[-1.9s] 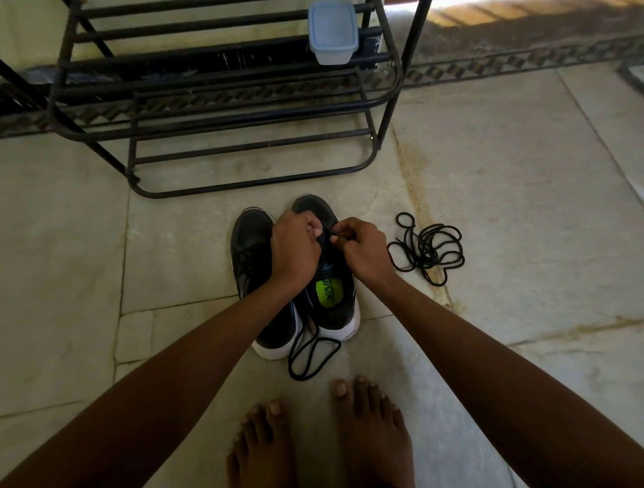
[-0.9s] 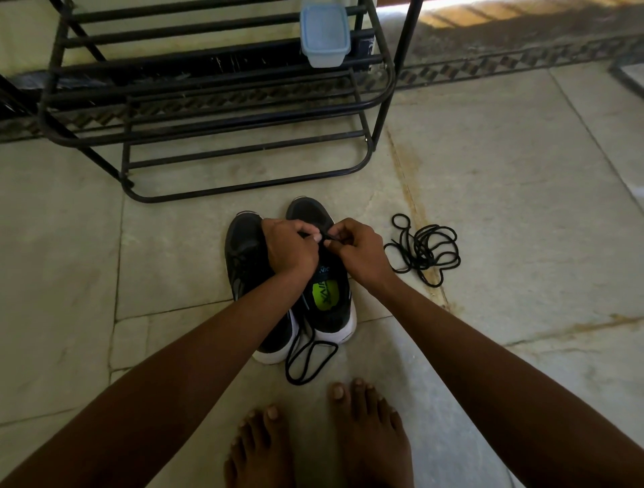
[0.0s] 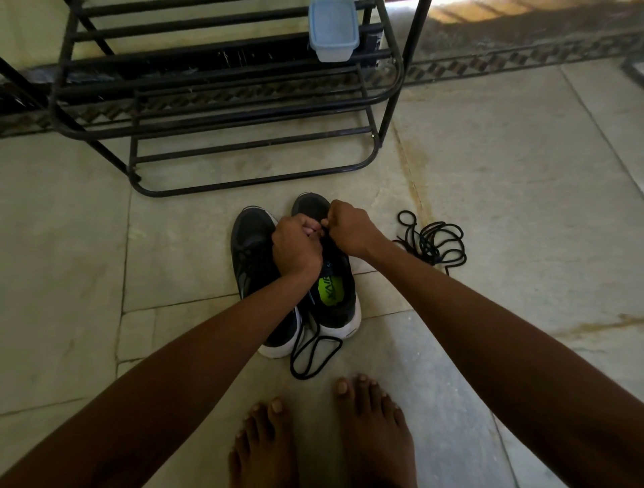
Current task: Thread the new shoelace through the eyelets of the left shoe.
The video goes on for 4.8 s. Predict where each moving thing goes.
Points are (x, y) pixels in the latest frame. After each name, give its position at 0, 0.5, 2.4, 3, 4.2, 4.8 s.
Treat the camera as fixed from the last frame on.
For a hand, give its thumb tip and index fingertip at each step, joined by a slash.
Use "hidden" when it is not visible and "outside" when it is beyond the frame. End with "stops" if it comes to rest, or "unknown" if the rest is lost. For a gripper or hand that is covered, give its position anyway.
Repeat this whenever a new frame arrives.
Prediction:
black shoelace: (311, 350) (342, 231) (366, 277) (324, 234) (307, 201) (333, 231)
left hand: (312, 230)/(320, 228) (320, 231)/(321, 226) (319, 233)/(320, 230) (316, 227)/(317, 220) (243, 205)/(240, 194) (295, 215)/(296, 210)
right hand: (326, 220)/(332, 223) (351, 186)/(358, 196) (342, 318)/(346, 265) (342, 266)/(343, 260) (352, 214)/(355, 201) (335, 207)/(327, 193)

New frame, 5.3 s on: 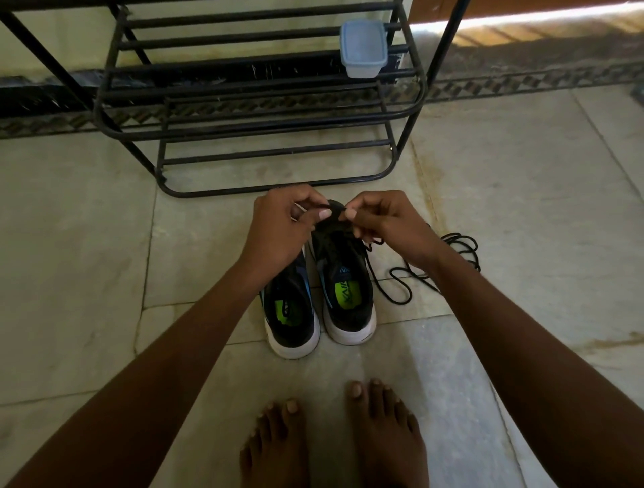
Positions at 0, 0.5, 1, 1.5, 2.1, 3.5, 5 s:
black shoelace: (366, 247) (369, 256) (369, 263) (369, 263) (369, 263) (372, 270) (371, 269)
left hand: (325, 211)/(327, 206) (345, 244)/(327, 230) (336, 248)/(324, 229) (331, 237)/(331, 225) (329, 246)/(323, 232) (321, 239)/(323, 239) (321, 242)/(323, 236)
right hand: (350, 211)/(345, 220) (368, 212)/(362, 216) (357, 234)/(354, 236) (366, 245)/(361, 243) (358, 224)/(356, 227) (346, 234)/(336, 230) (354, 215)/(346, 219)

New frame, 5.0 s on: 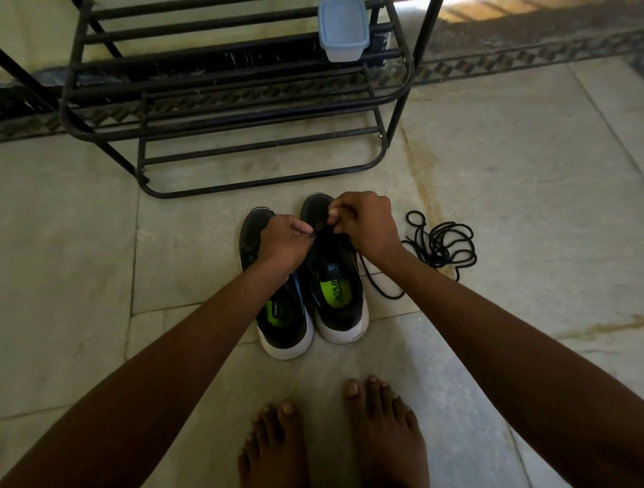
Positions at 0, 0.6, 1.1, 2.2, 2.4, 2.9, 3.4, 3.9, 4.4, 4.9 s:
black shoelace: (363, 264) (364, 264) (329, 238) (315, 238) (315, 239) (318, 235) (309, 228) (297, 227) (294, 227) (304, 228)
left hand: (310, 237)/(312, 231) (310, 237)/(314, 232) (310, 236)/(312, 232) (298, 236)/(308, 234) (302, 236)/(308, 237) (305, 234)/(311, 241) (286, 200)/(288, 205) (287, 224)/(285, 209) (266, 153)/(266, 175) (296, 217)/(282, 237)
right hand: (342, 209)/(335, 213) (342, 219)/(332, 217) (330, 233)/(324, 234) (328, 236)/(318, 235) (330, 235)/(321, 236) (334, 237)/(322, 234) (328, 266)/(323, 231) (330, 259)/(328, 249) stops

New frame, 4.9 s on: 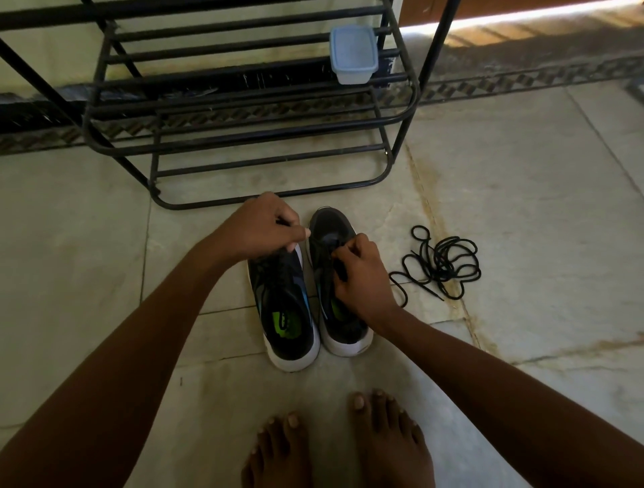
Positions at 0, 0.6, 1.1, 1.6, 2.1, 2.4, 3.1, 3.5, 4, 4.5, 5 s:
black shoelace: (314, 241) (311, 227) (304, 220) (319, 226) (303, 239) (297, 232) (310, 236) (313, 236) (369, 268) (368, 272) (359, 256)
left hand: (306, 230)/(293, 250) (317, 201)/(326, 201) (313, 191)/(310, 183) (330, 206)/(328, 199) (311, 185)/(319, 179) (293, 180)/(301, 169) (306, 223)/(303, 216) (315, 226)/(309, 215) (315, 226)/(322, 223) (319, 232)/(326, 231) (330, 225)/(338, 240)
right hand: (334, 272)/(336, 261) (328, 261)/(335, 236) (312, 246)/(315, 225) (323, 230)/(320, 234) (314, 255)/(304, 221) (309, 243)/(310, 255) (320, 255)/(324, 264) (324, 256)/(327, 263) (382, 247)/(386, 261) (394, 281)/(392, 284) (374, 226)/(363, 237)

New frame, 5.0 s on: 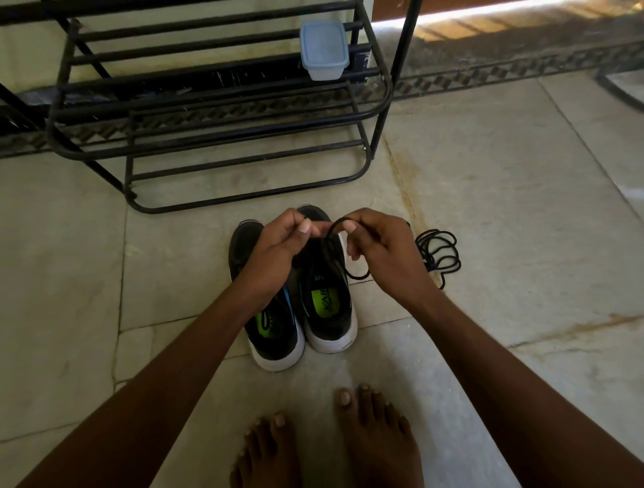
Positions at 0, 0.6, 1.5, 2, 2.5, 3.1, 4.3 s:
black shoelace: (337, 252) (344, 254) (346, 255) (338, 193) (335, 127) (320, 128) (313, 120)
left hand: (306, 222)/(316, 237) (291, 219)/(303, 226) (276, 206)/(284, 199) (264, 79)/(271, 72) outside outside outside
right hand: (350, 222)/(340, 232) (358, 223)/(350, 232) (366, 183)/(354, 189) (374, 43)/(344, 46) outside/(314, 6) outside outside/(298, 24)

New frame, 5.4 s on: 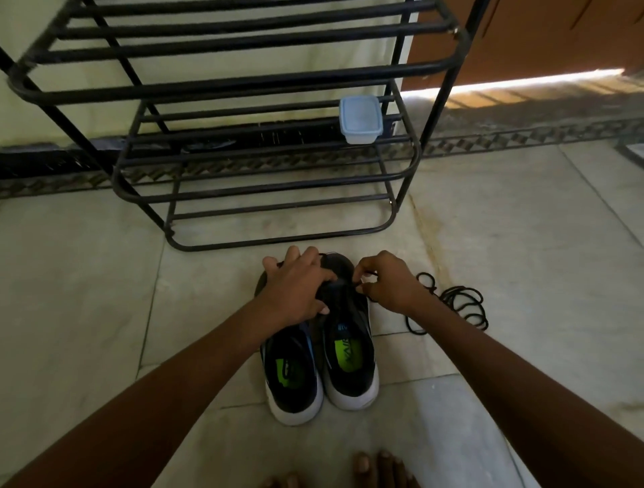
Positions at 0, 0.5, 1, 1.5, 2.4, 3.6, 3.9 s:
black shoelace: (352, 286) (356, 285) (360, 281) (367, 288) (389, 216) (378, 195) (377, 197)
left hand: (330, 308)/(339, 273) (333, 310)/(337, 269) (332, 310)/(337, 270) (334, 305)/(330, 265) (326, 35)/(337, 50) outside outside
right hand: (361, 291)/(358, 284) (364, 291)/(363, 287) (377, 280)/(376, 281) (376, 268)/(376, 271) (427, 30)/(419, 15) (393, 3)/outside outside

